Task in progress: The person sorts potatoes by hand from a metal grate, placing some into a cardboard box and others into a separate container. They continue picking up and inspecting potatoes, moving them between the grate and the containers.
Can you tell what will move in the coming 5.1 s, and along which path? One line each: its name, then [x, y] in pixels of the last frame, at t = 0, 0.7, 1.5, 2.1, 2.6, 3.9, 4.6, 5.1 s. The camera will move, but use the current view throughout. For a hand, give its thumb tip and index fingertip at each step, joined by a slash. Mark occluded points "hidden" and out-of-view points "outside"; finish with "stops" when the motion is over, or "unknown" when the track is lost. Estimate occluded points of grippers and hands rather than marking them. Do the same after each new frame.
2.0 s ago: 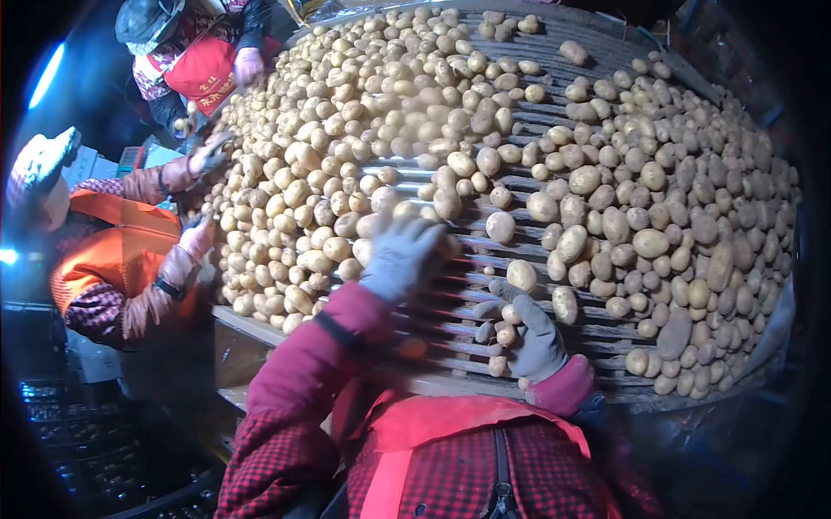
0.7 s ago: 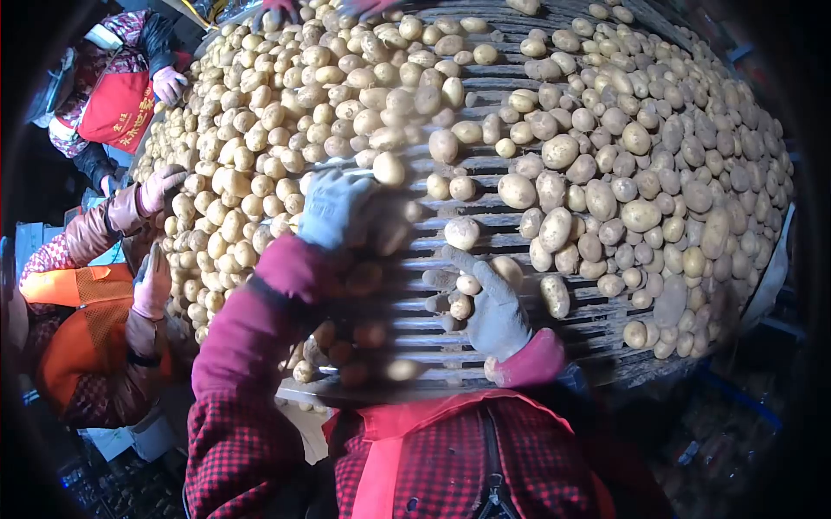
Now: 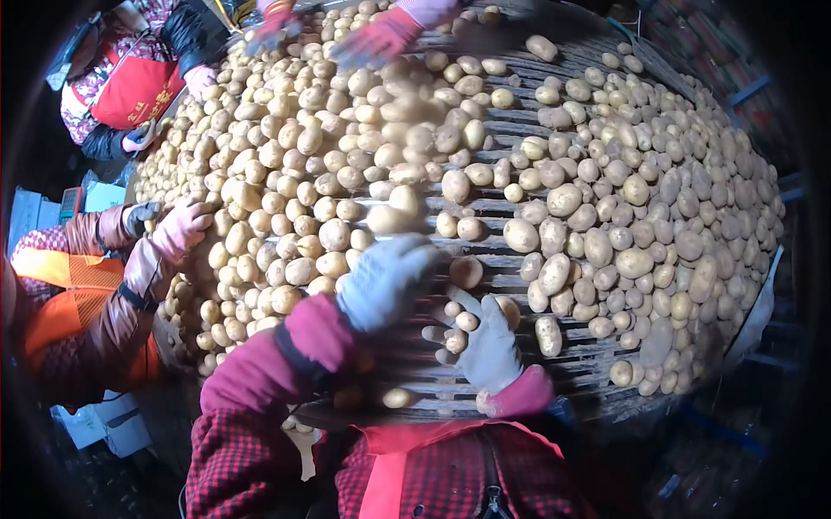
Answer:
handful of small potatoes: [460, 326] [469, 332] [455, 347] [461, 346] [453, 357] [274, 446] [267, 471] [269, 489]
small bunch of potatoes: hidden hidden hidden hidden [369, 221] [233, 469] [281, 518] hidden
left hand: [434, 284]/[448, 253] [437, 160]/[444, 143] [313, 261]/[320, 246] [425, 182]/[428, 171] [367, 214]/[370, 193] [227, 472]/[220, 455] outside/[272, 514] outside
right hand: [489, 294]/[451, 295] [477, 306]/[450, 301] [466, 319]/[436, 312] [472, 313]/[438, 305] [467, 324]/[433, 314] [250, 431]/[256, 427] [245, 458]/[254, 461] [254, 482]/[256, 476]

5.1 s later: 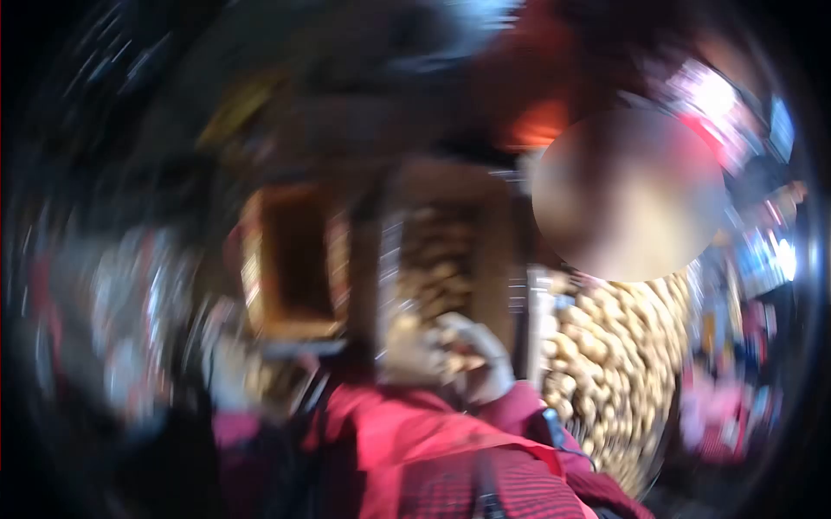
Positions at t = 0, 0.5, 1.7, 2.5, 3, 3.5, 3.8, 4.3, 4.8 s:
handful of small potatoes: [457, 359] [537, 408] [566, 480] [564, 477] [560, 475] stops
left hand: [220, 337]/[216, 319] [362, 242]/[357, 214] [559, 443]/[579, 438] [565, 440]/[581, 438] [564, 435]/[579, 433] [564, 432]/[580, 432] [565, 433]/[580, 433] [563, 434]/[579, 432] [554, 433]/[577, 431]
right hand: [467, 339]/[446, 318] [561, 411]/[553, 382] [581, 480]/[581, 462] [580, 474]/[579, 460] [577, 470]/[576, 456] [571, 469]/[572, 454] [565, 463]/[565, 445] [567, 465]/[566, 451] [569, 466]/[571, 450]

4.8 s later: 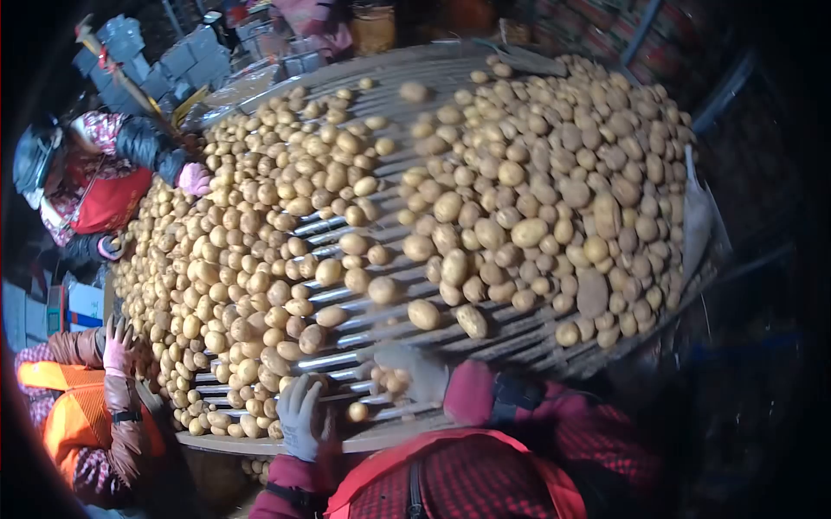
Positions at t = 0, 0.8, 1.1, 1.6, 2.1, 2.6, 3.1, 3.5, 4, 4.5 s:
handful of small potatoes: [391, 380] [592, 341] [582, 322] [567, 308] [514, 284] [381, 257] [488, 304] [480, 341] hidden hidden
left hand: [328, 410]/[317, 384] [571, 285]/[596, 260] [532, 224]/[537, 208] [359, 194]/[359, 175] [299, 253]/[291, 228] [281, 241]/[269, 225] [282, 245]/[276, 249] [285, 284]/[277, 280] [451, 328]/[458, 307] [669, 301]/[685, 283]
right hand: [379, 362]/[359, 360] [609, 325]/[604, 308] [599, 300]/[599, 288] [581, 277]/[572, 272] [511, 255]/[508, 237] [368, 223]/[370, 205] [492, 286]/[478, 272] [478, 327]/[468, 300] [582, 289]/[576, 263] [682, 287]/[688, 275]

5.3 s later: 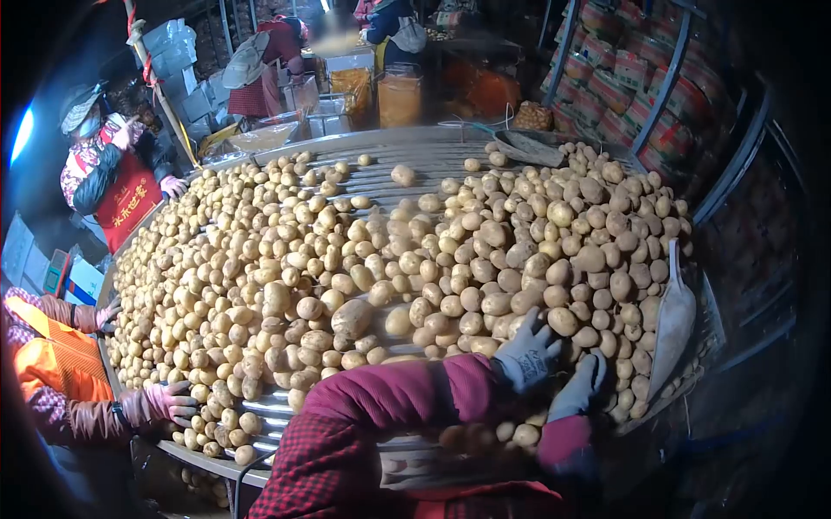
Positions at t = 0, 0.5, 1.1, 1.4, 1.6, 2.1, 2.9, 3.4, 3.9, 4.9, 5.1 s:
left hand: [548, 374]/[552, 361] [426, 330]/[424, 315] [364, 342]/[365, 310] [510, 477]/[526, 460] [519, 458]/[520, 446] [490, 405]/[492, 403] [304, 264]/[310, 252] [255, 266]/[257, 253] [275, 295]/[268, 267] [278, 290]/[271, 265] [279, 285]/[271, 260]
right hand: [591, 355]/[593, 347] [461, 295]/[465, 295] [441, 311]/[438, 300] [588, 376]/[593, 366] [582, 376]/[587, 367] [538, 331]/[538, 324] [349, 222]/[348, 227] [548, 283]/[549, 276] [515, 260]/[516, 248] [324, 209]/[318, 197] [462, 268]/[458, 259]

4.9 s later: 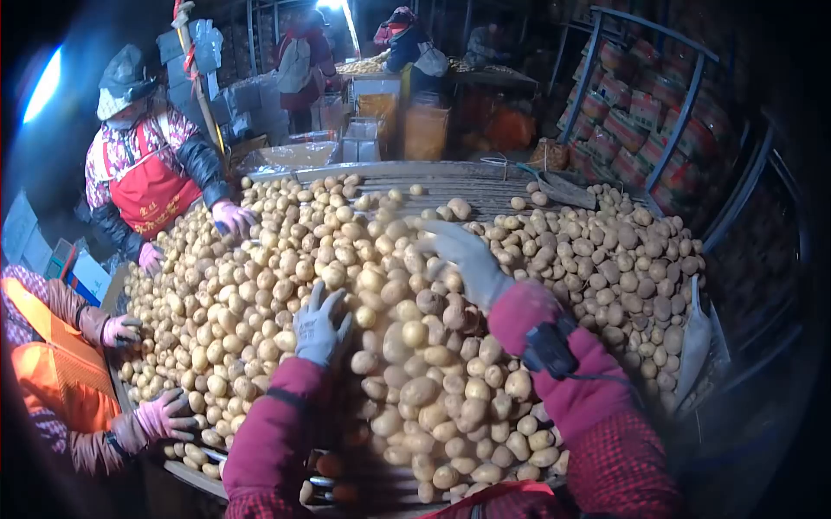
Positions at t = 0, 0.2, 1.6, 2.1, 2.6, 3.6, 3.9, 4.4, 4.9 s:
left hand: [349, 318]/[342, 291] [346, 313]/[340, 286] [447, 427]/[461, 408] [376, 328]/[379, 310] [283, 322]/[268, 306] [388, 482]/[402, 469] [427, 498]/[439, 477] [321, 407]/[317, 370] [272, 348]/[265, 313]
right hand: [438, 242]/[423, 228] [546, 303]/[535, 294] [502, 389]/[497, 390] [443, 314]/[437, 309] [374, 312]/[366, 296] [521, 441]/[517, 429] [493, 425]/[487, 417] [365, 363]/[363, 366] [363, 366]/[356, 349]

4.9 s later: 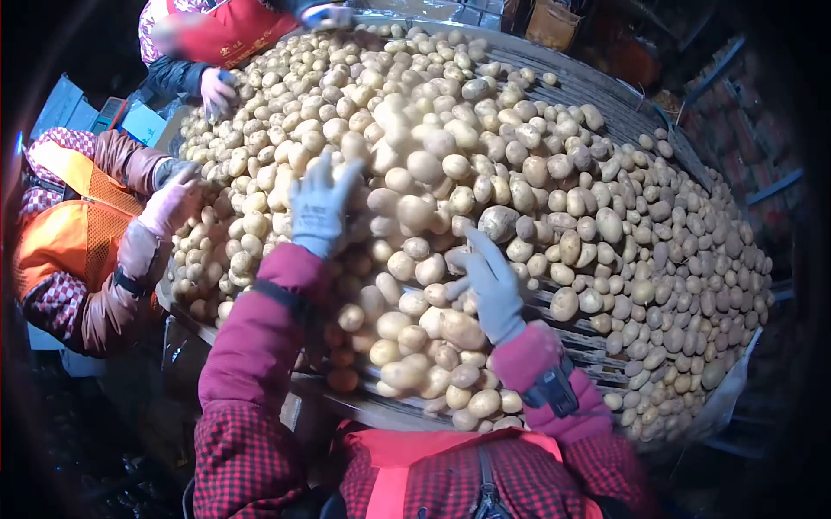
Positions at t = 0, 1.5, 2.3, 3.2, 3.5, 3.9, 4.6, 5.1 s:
handful of small potatoes: hidden [531, 334] [560, 365] [561, 366] [555, 367] [551, 369] [307, 425] [292, 445]
large oblong pale potato: hidden hidden hidden [535, 259] [530, 249] [499, 260] [211, 447] hidden
oval yellow potato: hidden hidden hidden [495, 277] [499, 273] [469, 322] [233, 469] [235, 453]
left hand: [357, 204]/[360, 161] [503, 234]/[502, 211] [520, 264]/[517, 237] [538, 267]/[536, 243] [533, 258]/[532, 235] [494, 305]/[503, 272] [224, 465]/[215, 441] [215, 460]/[215, 459]
right hand: [472, 256]/[465, 231] [550, 300]/[533, 287] [586, 336]/[563, 317] [580, 343]/[562, 321] [569, 347]/[558, 322] [561, 349]/[553, 323] [282, 404]/[274, 391] [274, 428]/[268, 407]

